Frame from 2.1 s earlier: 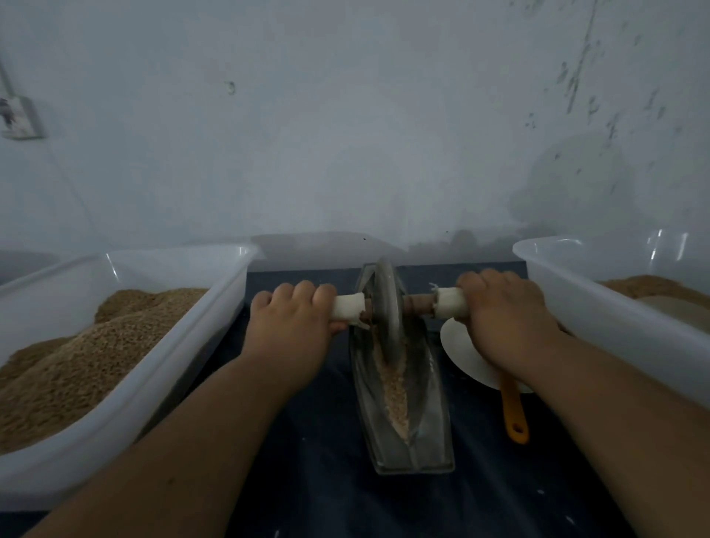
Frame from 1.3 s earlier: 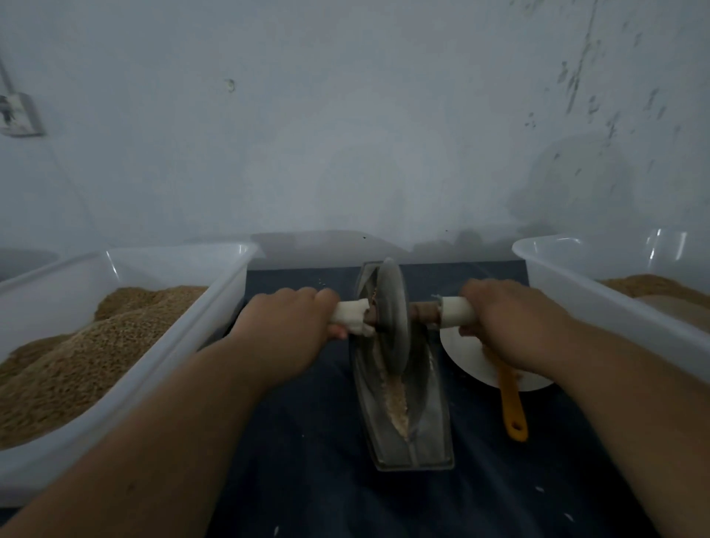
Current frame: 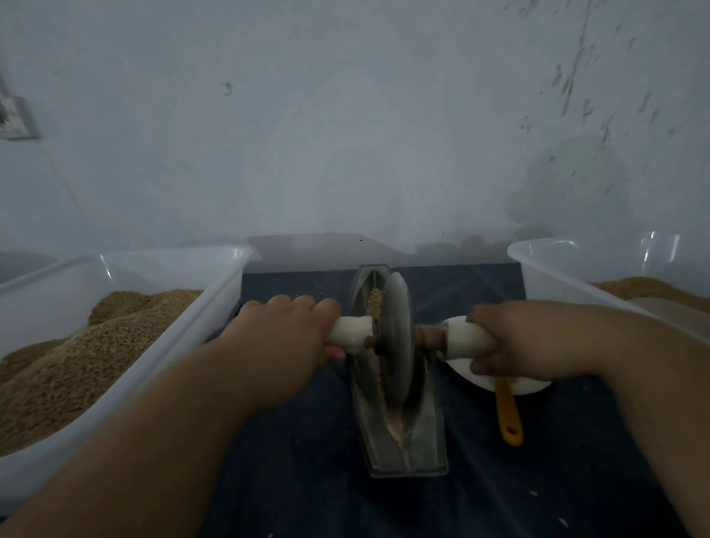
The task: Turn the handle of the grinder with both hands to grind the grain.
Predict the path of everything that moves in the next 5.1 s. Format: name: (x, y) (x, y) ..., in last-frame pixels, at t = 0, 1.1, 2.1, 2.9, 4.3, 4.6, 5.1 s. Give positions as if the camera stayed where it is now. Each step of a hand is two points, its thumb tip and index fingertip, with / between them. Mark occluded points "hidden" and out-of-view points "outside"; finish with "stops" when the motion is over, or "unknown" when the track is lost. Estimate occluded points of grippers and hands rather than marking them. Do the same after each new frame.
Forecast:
metal grinding wheel with white handles: (397, 337) (394, 347) (393, 328) (395, 352) (386, 307) (377, 297) (394, 295)
left hand: (348, 344)/(331, 322) (339, 361)/(322, 349) (345, 337)/(330, 322) (332, 364)/(314, 358) (319, 320)/(326, 277) (317, 310)/(317, 265) (314, 300)/(319, 277)
right hand: (465, 367)/(473, 348) (475, 380)/(480, 355) (462, 356)/(468, 338) (492, 386)/(496, 369) (460, 319)/(435, 281) (460, 299)/(440, 257) (460, 312)/(458, 271)

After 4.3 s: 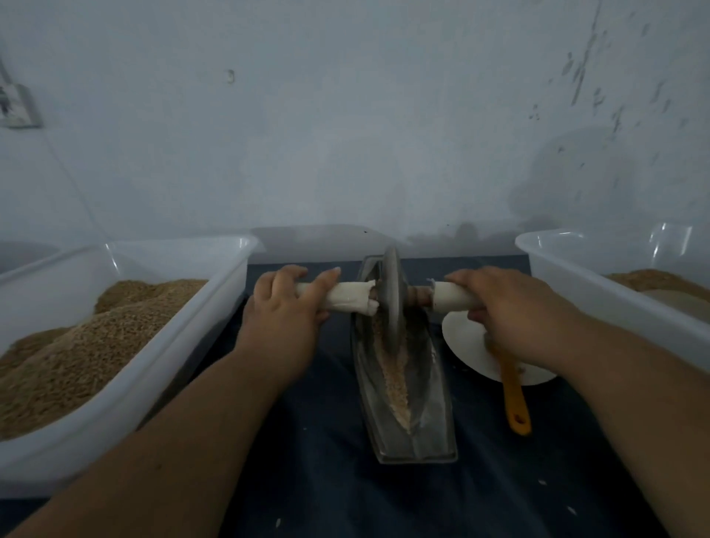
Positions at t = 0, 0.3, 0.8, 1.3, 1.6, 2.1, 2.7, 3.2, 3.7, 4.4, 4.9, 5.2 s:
metal grinding wheel with white handles: (393, 297) (384, 287) (401, 285) (389, 276) (392, 276) (386, 288) (386, 301) (387, 276) (400, 309) (388, 278) (395, 329) (385, 283)
left hand: (325, 309)/(332, 267) (323, 300)/(323, 254) (320, 289)/(325, 267) (320, 277)/(324, 249) (325, 276)/(326, 257) (315, 300)/(319, 274) (316, 316)/(316, 290) (315, 281)/(322, 240) (324, 310)/(328, 286) (319, 289)/(324, 250) (306, 336)/(316, 317) (318, 297)/(323, 250)
right hand: (467, 309)/(443, 271) (467, 290)/(447, 247) (467, 303)/(465, 262) (470, 285)/(457, 254) (468, 287)/(460, 266) (474, 290)/(460, 272) (480, 294)/(465, 280) (474, 281)/(463, 260) (490, 320)/(482, 305) (475, 288)/(467, 267) (512, 330)/(503, 318) (476, 288)/(466, 267)

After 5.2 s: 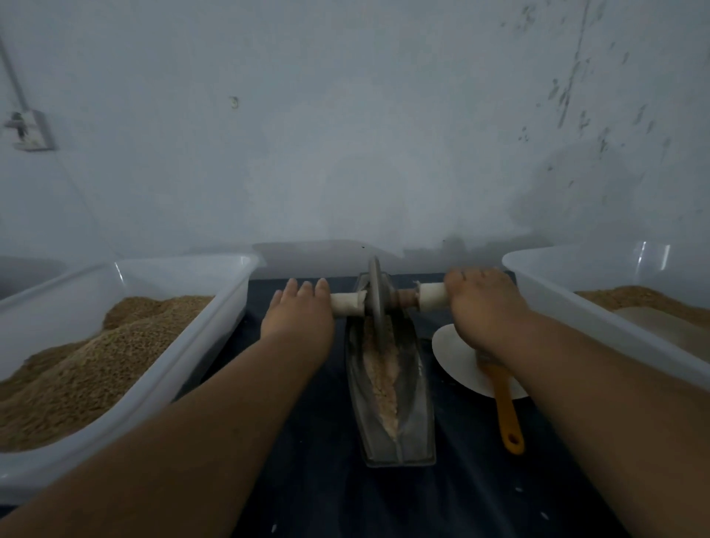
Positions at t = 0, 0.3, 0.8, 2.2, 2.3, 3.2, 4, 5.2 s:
metal grinding wheel with white handles: (377, 301) (377, 306) (381, 311) (391, 327) (388, 334) (384, 345) (382, 321) (385, 350)
left hand: (314, 315)/(319, 269) (314, 321)/(319, 293) (313, 320)/(324, 283) (328, 323)/(325, 309) (325, 338)/(323, 318) (316, 364)/(318, 346) (336, 329)/(329, 309) (319, 372)/(313, 352)
right hand: (463, 306)/(454, 285) (463, 303)/(452, 285) (469, 319)/(459, 300) (449, 348)/(454, 338) (453, 353)/(456, 345) (454, 360)/(456, 350) (436, 340)/(447, 325) (461, 372)/(467, 358)

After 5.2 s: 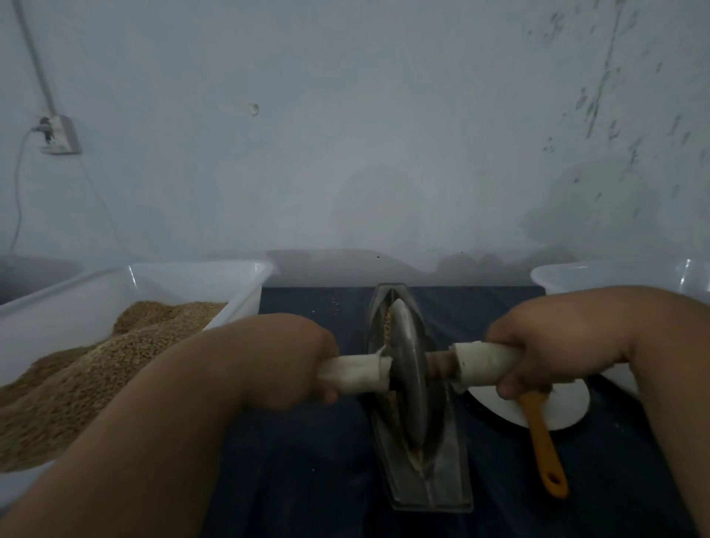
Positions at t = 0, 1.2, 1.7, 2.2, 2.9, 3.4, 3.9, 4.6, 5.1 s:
metal grinding wheel with white handles: (408, 369) (406, 365) (398, 329) (414, 367) (412, 368) (400, 322) (415, 366) (404, 322) (414, 378)
left hand: (336, 390)/(329, 368) (337, 388)/(337, 370) (345, 346)/(346, 327) (343, 381)/(343, 359) (339, 378)/(345, 354) (340, 331)/(352, 307) (345, 369)/(355, 346) (348, 328)/(358, 293) (335, 393)/(348, 367)
right hand: (493, 398)/(499, 382) (490, 385)/(496, 371) (461, 342)/(450, 318) (486, 393)/(478, 378) (484, 389)/(464, 364) (461, 332)/(442, 315) (486, 394)/(471, 367) (464, 333)/(446, 321) (500, 408)/(486, 380)

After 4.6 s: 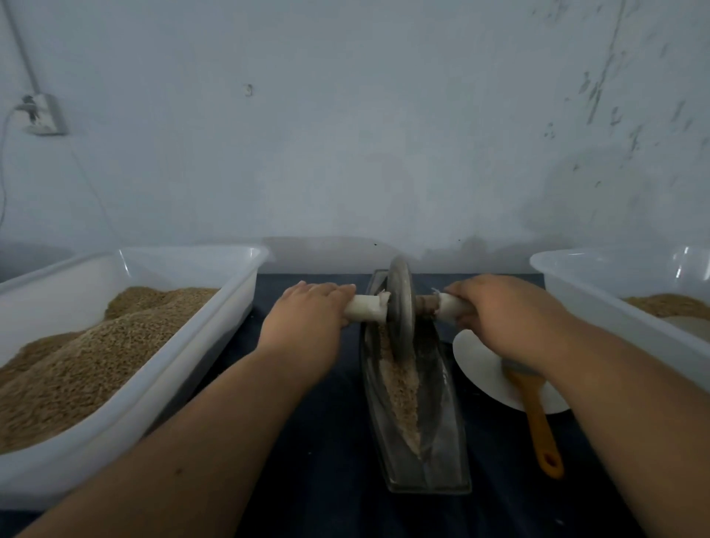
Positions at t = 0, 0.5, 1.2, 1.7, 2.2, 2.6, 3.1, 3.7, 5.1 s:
metal grinding wheel with white handles: (402, 307) (413, 361) (403, 320) (407, 340) (397, 316) (402, 354) (397, 310) (404, 348) (397, 308)
left hand: (345, 313)/(356, 277) (332, 377)/(345, 351) (344, 331)/(355, 313) (338, 346)/(351, 335) (340, 328)/(354, 309) (331, 370)/(336, 357) (334, 323)/(358, 295) (329, 357)/(344, 349) (334, 316)/(357, 278)
right hand: (462, 318)/(444, 306) (499, 391)/(485, 363) (464, 337)/(447, 315) (476, 359)/(461, 341) (462, 332)/(447, 307) (481, 371)/(464, 345) (456, 324)/(439, 296) (478, 369)/(465, 350) (453, 320)/(436, 282)

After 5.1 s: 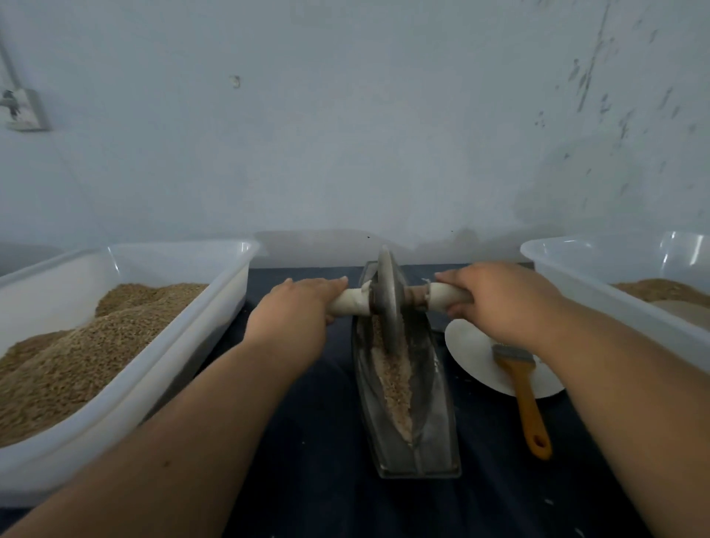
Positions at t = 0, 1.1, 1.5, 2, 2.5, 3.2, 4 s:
metal grinding wheel with white handles: (388, 298) (391, 304) (397, 346) (389, 301) (395, 345) (393, 324) (391, 313)
left hand: (325, 307)/(348, 270) (328, 311)/(354, 279) (317, 368)/(334, 349) (328, 311)/(354, 293) (318, 372)/(331, 354) (327, 339)/(349, 322) (327, 325)/(349, 313)
right hand: (444, 309)/(427, 272) (446, 317)/(429, 290) (477, 368)/(476, 352) (446, 315)/(427, 297) (472, 357)/(458, 343) (456, 345)/(439, 320) (448, 334)/(436, 312)

